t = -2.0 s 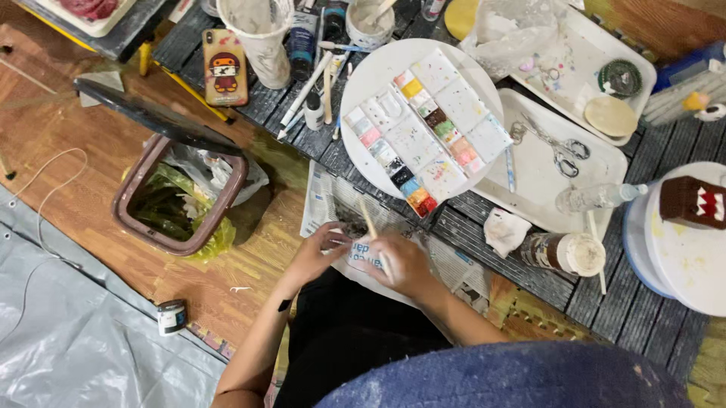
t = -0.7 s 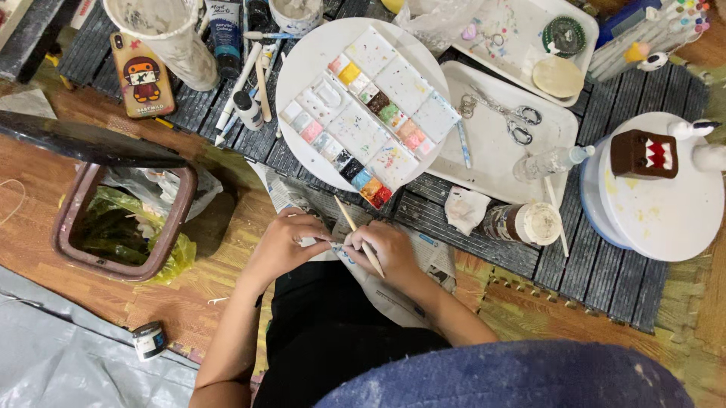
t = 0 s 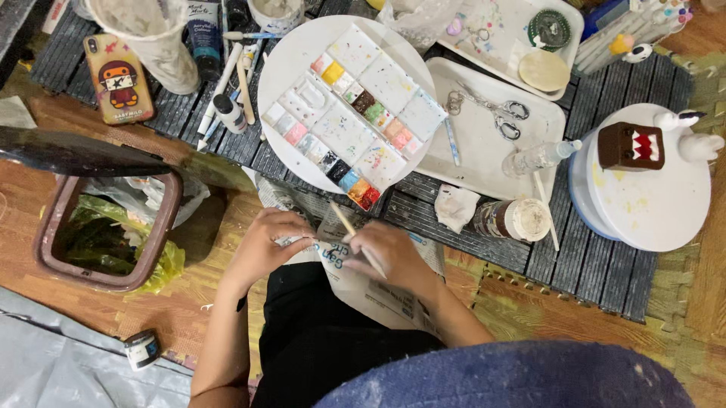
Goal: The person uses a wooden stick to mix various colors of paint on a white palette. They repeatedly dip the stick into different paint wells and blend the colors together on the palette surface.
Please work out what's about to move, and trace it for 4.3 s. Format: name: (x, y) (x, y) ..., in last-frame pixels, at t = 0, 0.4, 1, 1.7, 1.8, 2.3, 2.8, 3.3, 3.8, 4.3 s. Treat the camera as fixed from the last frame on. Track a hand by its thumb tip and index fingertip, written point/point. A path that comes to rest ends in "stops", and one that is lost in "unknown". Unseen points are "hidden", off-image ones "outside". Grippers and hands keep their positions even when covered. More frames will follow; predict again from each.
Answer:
wooden sculpting stick: (357, 239) (350, 245) (392, 177) (371, 162) (368, 158) (361, 171) (351, 154) (364, 150) (353, 151) (350, 168)
left hand: (315, 245)/(316, 236) (301, 257)/(303, 249) (300, 193)/(306, 177) (317, 191)/(310, 173) (321, 193)/(310, 175) stops
right hand: (342, 261)/(358, 251) (346, 257)/(351, 254) (394, 166)/(398, 173) (368, 142)/(377, 157) (363, 137)/(372, 152) (352, 152)/(364, 163) (341, 138)/(349, 142) (359, 128)/(369, 144) (343, 129)/(353, 142) (340, 149)/(350, 161)

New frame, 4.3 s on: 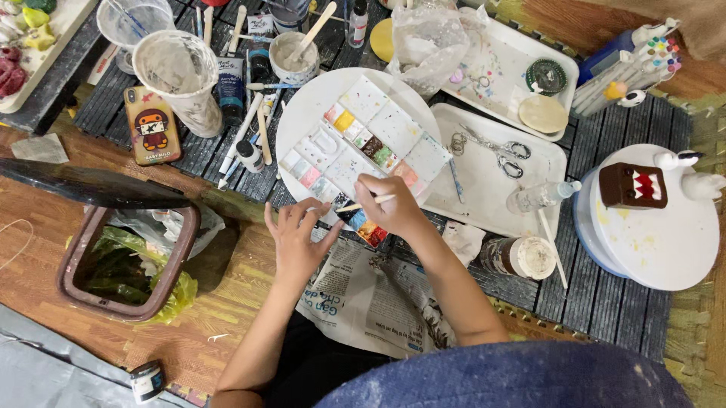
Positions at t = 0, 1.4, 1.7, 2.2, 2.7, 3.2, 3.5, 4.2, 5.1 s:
wooden sculpting stick: (365, 203) (375, 220) (373, 224) (418, 208) (391, 198) (384, 198) (377, 197) (344, 167) (360, 156)
left hand: (340, 224)/(327, 206) (350, 226)/(333, 212) (354, 230)/(336, 215) (355, 231)/(337, 219) (359, 235)/(342, 216) stops
right hand: (356, 186)/(366, 197) (367, 216)/(386, 222) (368, 219)/(384, 229) (425, 198)/(421, 207) (391, 179)/(392, 190) (384, 177)/(390, 193) (373, 174)/(381, 190) (329, 155)/(343, 167) (343, 146)/(356, 158)

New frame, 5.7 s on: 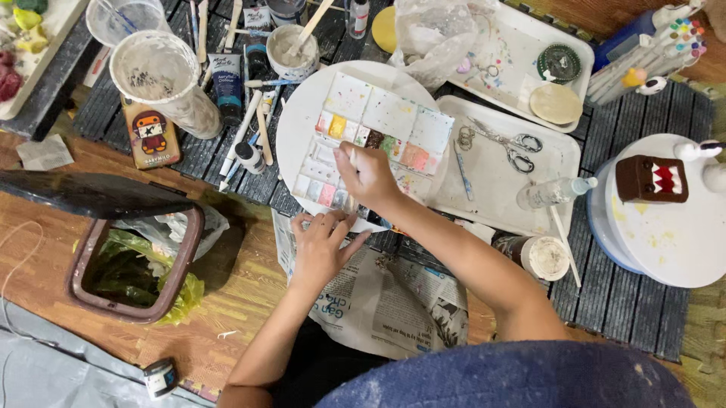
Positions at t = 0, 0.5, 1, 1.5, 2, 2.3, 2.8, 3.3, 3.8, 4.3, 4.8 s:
wooden sculpting stick: (356, 176) (364, 169) (362, 177) (364, 170) (366, 174) (366, 175) (359, 177) (371, 187) (365, 182) (371, 189) (391, 219)
right hand: (335, 150)/(347, 166) (347, 157)/(358, 170) (343, 164)/(356, 176) (345, 158)/(356, 167) (345, 163)/(359, 174) (344, 165)/(360, 175) (346, 165)/(358, 176) (362, 163)/(370, 175) (344, 168)/(359, 179) (362, 158)/(367, 176) (397, 199)/(395, 216)

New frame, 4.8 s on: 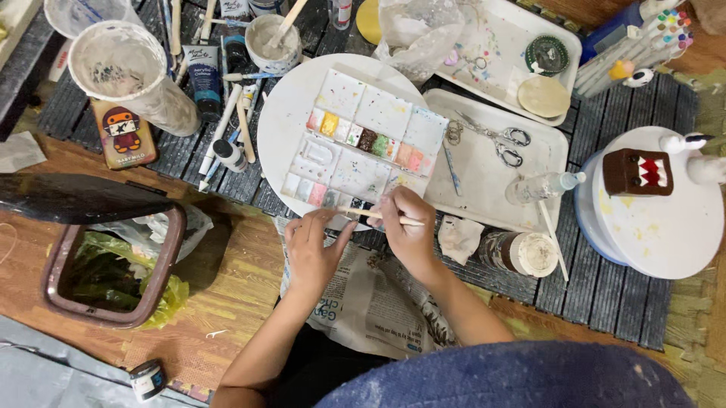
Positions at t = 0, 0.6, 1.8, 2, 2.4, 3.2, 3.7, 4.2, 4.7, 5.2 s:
wooden sculpting stick: (380, 215) (381, 206) (368, 197) (374, 199) (380, 211) (385, 224) (396, 227) (393, 226) (296, 233) (179, 253)
left hand: (352, 225)/(332, 214) (352, 226)/(331, 215) (353, 226)/(332, 218) (353, 226)/(332, 216) (351, 224)/(333, 213) (352, 224)/(327, 217) (349, 231)/(338, 213) (329, 236)/(328, 226) (145, 269)/(141, 263) (116, 258)/(116, 243)
right hand: (386, 195)/(385, 212) (382, 182)/(383, 201) (360, 167)/(368, 188) (373, 168)/(372, 197) (386, 191)/(375, 207) (406, 207)/(390, 231) (423, 206)/(404, 232) (422, 199)/(405, 228) (302, 208)/(299, 235) (182, 238)/(182, 249)

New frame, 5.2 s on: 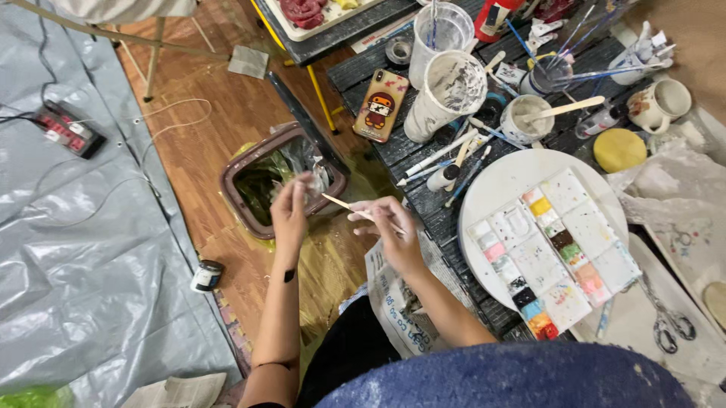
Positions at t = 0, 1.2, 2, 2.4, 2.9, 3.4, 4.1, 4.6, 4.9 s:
wooden sculpting stick: (363, 214) (395, 212) (411, 213) (418, 222) (450, 228) (493, 282) (566, 275) (543, 269) (528, 275)
left hand: (303, 185)/(309, 175) (337, 204)/(339, 193) (331, 203)/(336, 209) (365, 212)/(365, 205) (386, 220)/(383, 224) (465, 291)/(468, 279) (469, 271)/(463, 228) (474, 273)/(465, 219) (475, 274)/(464, 220)
right hand: (375, 206)/(365, 213) (418, 198)/(407, 204) (438, 202)/(427, 207) (439, 208)/(431, 208) (462, 227)/(461, 226) (482, 279)/(479, 278) (568, 273)/(571, 273) (538, 267)/(539, 264) (521, 270)/(532, 269)

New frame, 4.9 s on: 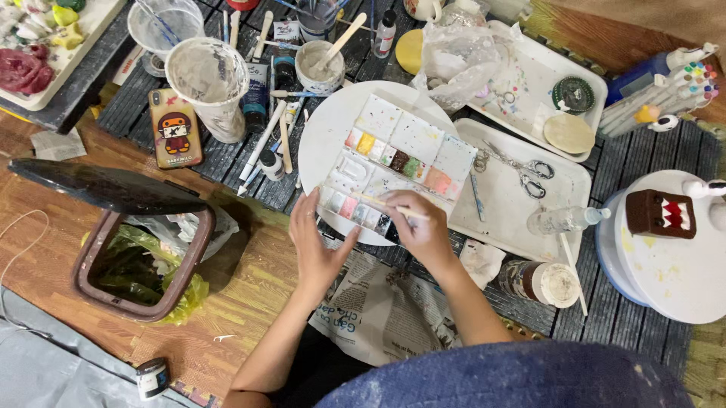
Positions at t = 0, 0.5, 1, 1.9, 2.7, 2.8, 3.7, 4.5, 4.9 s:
wooden sculpting stick: (392, 207) (418, 206) (426, 214) (452, 203) (412, 167) (411, 170) (415, 174) (420, 179) (422, 180)
left hand: (358, 230)/(314, 191) (353, 226)/(321, 196) (356, 220)/(354, 216) (344, 242)/(341, 232) (361, 211)/(365, 191) (360, 208)/(364, 194) (359, 195)/(363, 167) (356, 196)/(358, 195) (347, 195)/(359, 193)
right hand: (386, 206)/(391, 201) (422, 202)/(420, 201) (444, 205)/(438, 208) (442, 201)/(446, 195) (401, 169)/(408, 162) (401, 171)/(410, 163) (403, 178)/(411, 172) (407, 181)/(416, 179) (409, 181)/(418, 179)

